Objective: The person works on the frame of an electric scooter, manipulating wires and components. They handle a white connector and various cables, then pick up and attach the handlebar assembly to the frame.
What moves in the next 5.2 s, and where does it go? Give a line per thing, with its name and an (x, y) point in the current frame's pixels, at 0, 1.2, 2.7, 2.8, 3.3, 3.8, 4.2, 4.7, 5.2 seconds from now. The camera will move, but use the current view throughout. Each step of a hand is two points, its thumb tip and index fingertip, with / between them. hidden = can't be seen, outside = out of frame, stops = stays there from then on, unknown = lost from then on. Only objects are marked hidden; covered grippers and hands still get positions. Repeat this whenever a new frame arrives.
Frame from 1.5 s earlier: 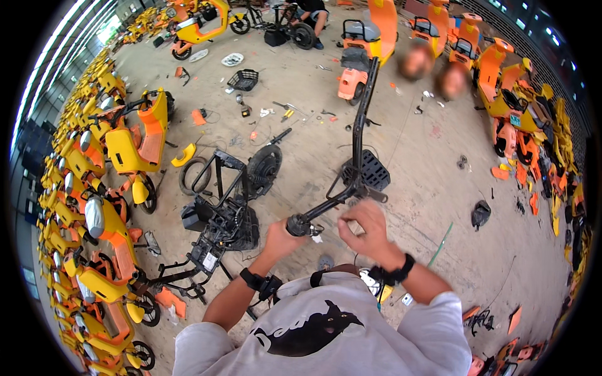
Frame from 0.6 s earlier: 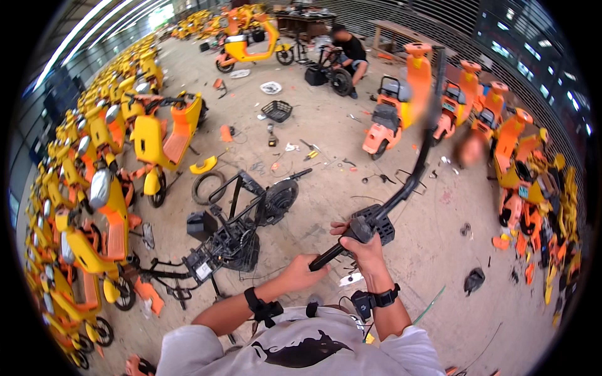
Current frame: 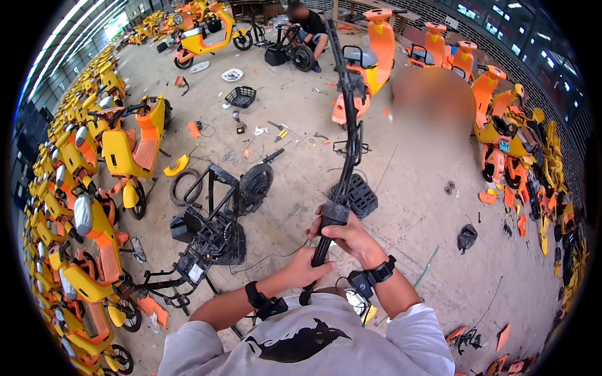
black scooter handlebar assembly: (352, 158) (344, 219) (249, 261) (247, 267) (206, 287) (168, 294) (165, 299) (184, 292) (239, 247)
left hand: (334, 265)/(322, 271) (240, 248)/(241, 242) (213, 315)/(207, 316) (215, 321)/(209, 322) (207, 339)/(198, 345) (176, 346)/(170, 347) (174, 348)/(169, 350) (184, 347)/(179, 348) (222, 305)/(218, 308)
right hand: (323, 228)/(318, 213) (372, 276)/(379, 263) (324, 250)/(311, 232) (323, 258)/(312, 241) (272, 256)/(252, 240) (211, 268)/(191, 257) (208, 277)/(187, 264) (234, 264)/(214, 252) (307, 229)/(302, 223)

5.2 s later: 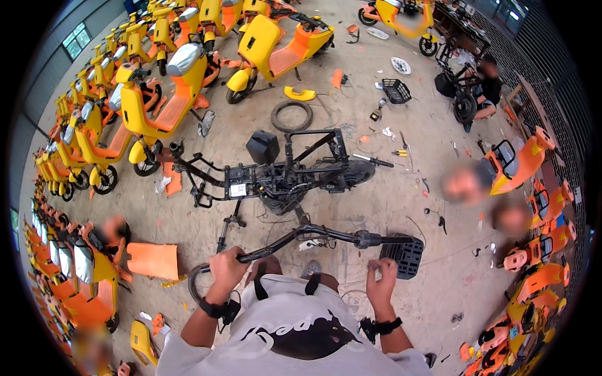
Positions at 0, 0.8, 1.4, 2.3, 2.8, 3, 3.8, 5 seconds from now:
black scooter handlebar assembly: (307, 229) (394, 168) (382, 142) (325, 133) (324, 140) (320, 144) (326, 159) (326, 159)
left hand: (246, 258)/(240, 257) (352, 180)/(347, 174) (357, 170)/(350, 170) (327, 197)/(321, 200) (338, 199)/(333, 204) (338, 197)/(333, 201) (337, 206)/(329, 214) (439, 246)/(433, 246)
right hand: (369, 270)/(372, 263) (401, 299)/(400, 296) (426, 261)/(423, 260) (435, 218)/(431, 219) (448, 227)/(445, 228) (455, 211)/(451, 212) (444, 187)/(442, 189) (375, 165)/(374, 167)

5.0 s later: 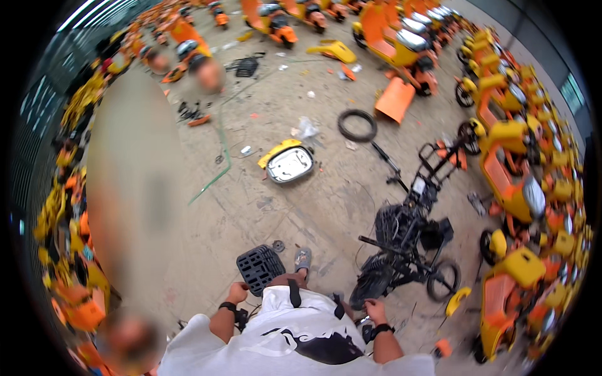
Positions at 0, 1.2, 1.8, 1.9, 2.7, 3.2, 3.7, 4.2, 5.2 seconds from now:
left hand: (244, 291)/(250, 287) (256, 249)/(261, 248) (252, 245)/(256, 246) (253, 243)/(257, 244) (256, 248)/(260, 247) (279, 265)/(278, 261) (281, 271)/(279, 268) (284, 262)/(283, 262) (280, 267)/(279, 265)
right hand: (368, 302)/(366, 301) (364, 316)/(363, 315) (367, 307)/(367, 305) (369, 302)/(370, 300) (410, 269)/(415, 266) (407, 261)/(414, 261) (407, 257)/(413, 258) (407, 256)/(414, 257) (406, 252)/(415, 257)

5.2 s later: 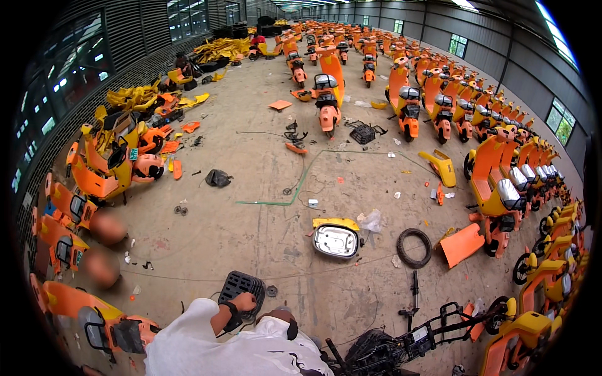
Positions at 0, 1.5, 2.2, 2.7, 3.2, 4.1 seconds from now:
right hand: (355, 375)/outside outside (358, 371)/(367, 375) (360, 372)/(372, 374) outside outside/(383, 373)

